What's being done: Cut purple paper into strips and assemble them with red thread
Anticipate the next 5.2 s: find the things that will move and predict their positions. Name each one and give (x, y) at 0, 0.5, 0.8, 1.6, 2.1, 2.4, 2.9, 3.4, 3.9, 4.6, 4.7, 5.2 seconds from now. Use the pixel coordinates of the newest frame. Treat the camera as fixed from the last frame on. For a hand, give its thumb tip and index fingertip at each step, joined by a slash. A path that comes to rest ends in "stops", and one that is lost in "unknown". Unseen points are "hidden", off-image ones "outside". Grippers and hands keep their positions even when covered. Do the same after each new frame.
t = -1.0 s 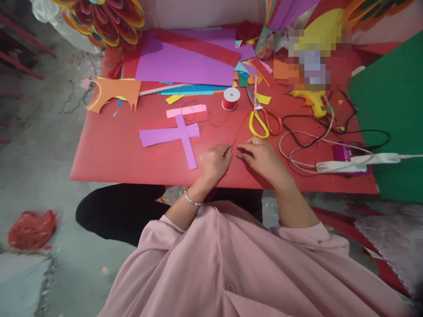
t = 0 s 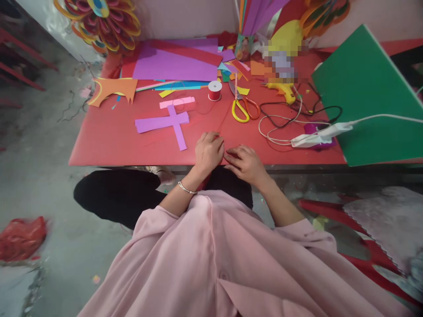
red thread bundle: (221, 141) (224, 140) (222, 134) stops
left hand: (222, 142)/(224, 142) (220, 140)/(224, 138) (222, 139)/(223, 135) (217, 135)/(222, 136) (222, 137)/(216, 139) (215, 135)/(216, 139) stops
right hand: (224, 167)/(223, 158) (230, 141)/(226, 140) (224, 137)/(221, 134) (222, 130)/(222, 138) (228, 132)/(227, 133) (225, 132)/(225, 134) (221, 132)/(221, 133) (221, 133)/(222, 133) (226, 126)/(223, 133) (228, 129)/(223, 131) (228, 132)/(223, 132) (221, 139)/(220, 135)

